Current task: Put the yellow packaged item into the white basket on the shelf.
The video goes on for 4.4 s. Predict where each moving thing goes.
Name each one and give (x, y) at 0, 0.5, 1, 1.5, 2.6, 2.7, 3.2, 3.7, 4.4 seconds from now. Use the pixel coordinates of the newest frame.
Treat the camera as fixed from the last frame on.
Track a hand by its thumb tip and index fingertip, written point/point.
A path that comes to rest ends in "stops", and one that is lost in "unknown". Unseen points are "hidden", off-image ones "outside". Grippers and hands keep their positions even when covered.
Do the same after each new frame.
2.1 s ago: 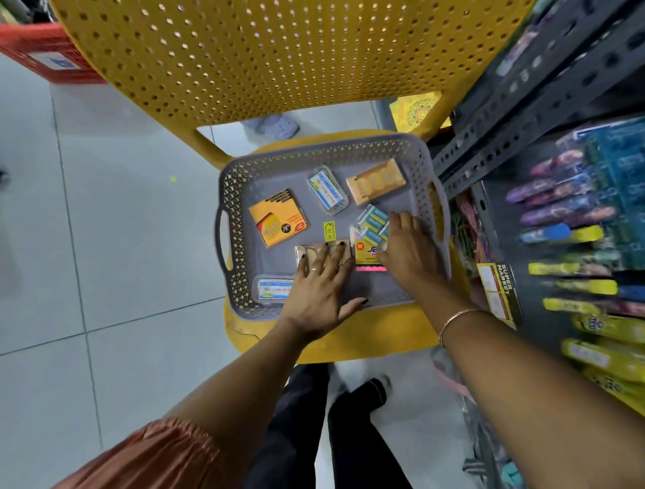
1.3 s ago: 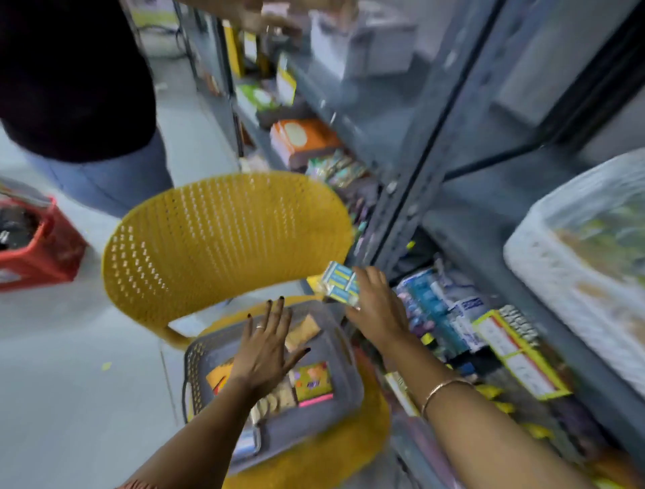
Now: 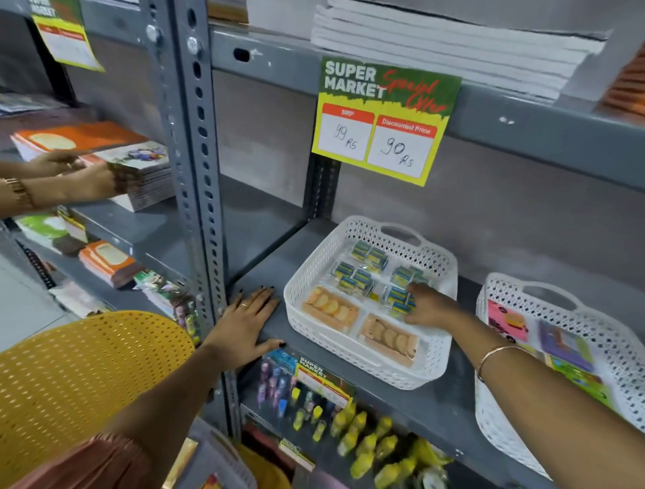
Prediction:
yellow and pink sticky note pack: outside outside outside outside outside (193, 487) (250, 348) (552, 339) (520, 414)
left hand: (287, 339)/(276, 295) (284, 339)/(275, 296) (245, 386)/(231, 357) outside outside outside (234, 479)/(204, 427) (487, 475)/(447, 393) (479, 454)/(455, 386)
right hand: (403, 319)/(407, 290) (397, 324)/(396, 286) (278, 292)/(276, 276) (208, 484)/(199, 465) outside/(199, 473) outside/(200, 456) (249, 380)/(262, 325) (545, 372)/(553, 322) (512, 431)/(506, 381)

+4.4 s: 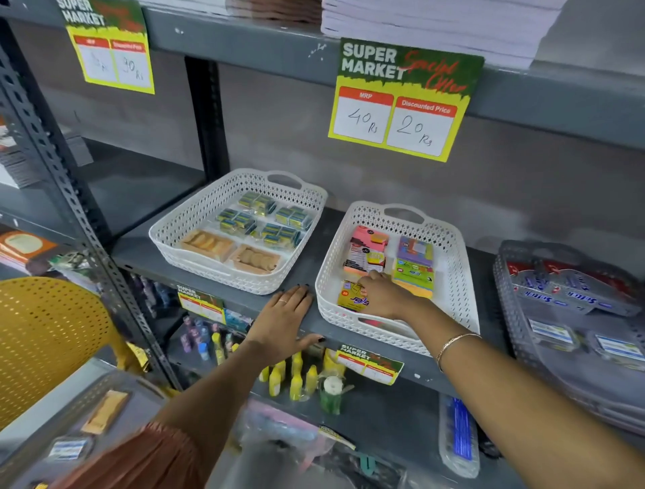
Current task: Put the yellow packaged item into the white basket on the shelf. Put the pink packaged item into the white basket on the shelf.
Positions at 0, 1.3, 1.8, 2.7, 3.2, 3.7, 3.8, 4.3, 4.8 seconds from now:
tan pack of wooden discs: hidden hidden (94, 488) (88, 449) (58, 278) (174, 207) (196, 215) (206, 234) (187, 231)
left hand: (323, 332)/(311, 288) (100, 455)/(70, 420) outside outside (66, 348)/(37, 314) (162, 280)/(152, 241) (168, 280)/(158, 239) (169, 277)/(160, 240) (161, 280)/(151, 243)
right hand: (354, 313)/(359, 281) (60, 347)/(73, 325) (96, 464)/(87, 451) (89, 448)/(75, 431) (50, 289)/(48, 267) (161, 218)/(184, 212) (175, 223)/(204, 221) (194, 245)/(211, 230) (166, 223)/(174, 196)

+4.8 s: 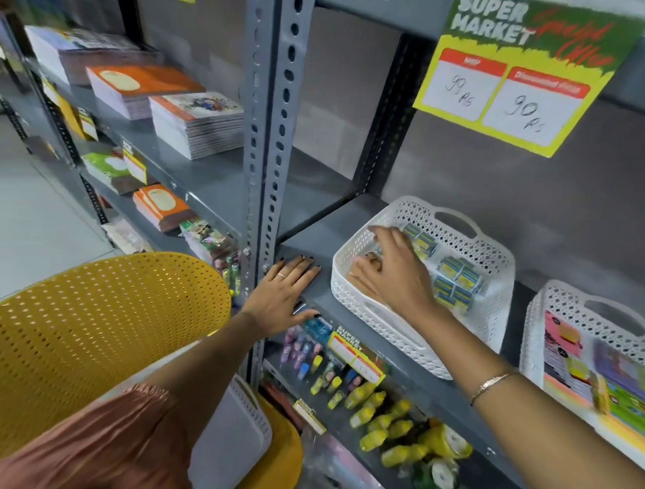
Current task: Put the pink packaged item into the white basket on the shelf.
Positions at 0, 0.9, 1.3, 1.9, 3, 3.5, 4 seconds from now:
tan pack of wooden discs: (367, 268) hidden hidden hidden (379, 274) stops
tan orange rectangular pack: hidden (199, 396) (200, 402) (196, 394) (430, 260) (433, 310) (440, 321)
left hand: (319, 310)/(314, 262) outside/(215, 484) outside/(220, 480) outside/(217, 474) (320, 315)/(317, 256) (326, 314)/(323, 259) (324, 310)/(321, 260)
right hand: (358, 258)/(370, 227) (217, 388)/(205, 377) (211, 396)/(197, 385) (203, 404)/(199, 377) (410, 276)/(432, 259) (425, 336)/(432, 292) (414, 295)/(425, 256)

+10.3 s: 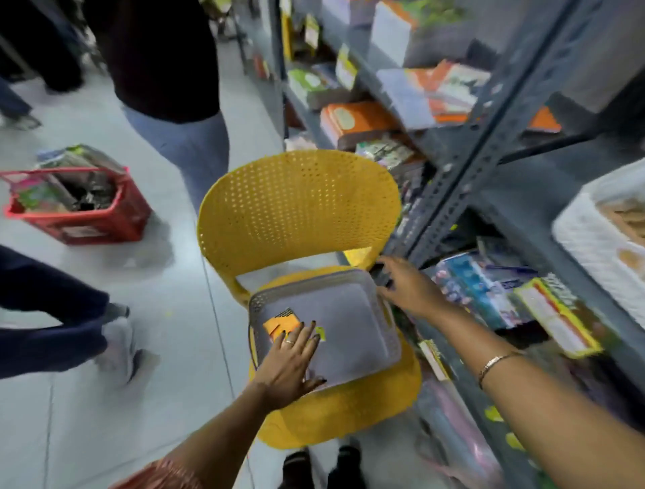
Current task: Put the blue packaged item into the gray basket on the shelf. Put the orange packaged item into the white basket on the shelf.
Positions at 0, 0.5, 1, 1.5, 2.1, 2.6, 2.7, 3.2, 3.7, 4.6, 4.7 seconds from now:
orange sticky note pack: (282, 325) (285, 328) (285, 330) (315, 286) outside outside outside outside outside hidden hidden
left hand: (324, 378)/(312, 336) (307, 391)/(290, 369) (306, 394)/(290, 374) (312, 374)/(298, 343) (569, 353)/(556, 273) outside outside outside outside (412, 377)/(403, 333) (366, 376)/(357, 327)
right hand: (372, 292)/(372, 266) (303, 330)/(290, 309) (294, 339)/(284, 314) (319, 302)/(321, 270) outside outside outside outside outside (505, 265)/(515, 228) (433, 269)/(441, 236)

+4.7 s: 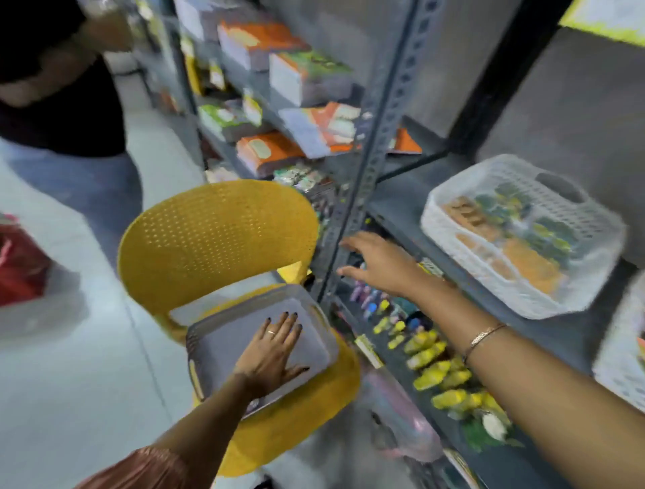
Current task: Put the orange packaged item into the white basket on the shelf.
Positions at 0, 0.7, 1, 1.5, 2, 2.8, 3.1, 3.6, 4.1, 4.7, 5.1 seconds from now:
clear case with blue label: (245, 403) (245, 403) (239, 406) (252, 374) (359, 246) outside outside outside outside outside outside
left hand: (303, 373)/(291, 333) (229, 408)/(220, 377) (230, 409)/(219, 384) (233, 396)/(219, 366) (308, 307)/(292, 267) outside outside outside outside outside outside
right hand: (337, 268)/(341, 241) (250, 398)/(245, 377) (245, 411)/(238, 390) (263, 378)/(257, 360) (362, 261)/(367, 238) outside outside outside outside outside outside

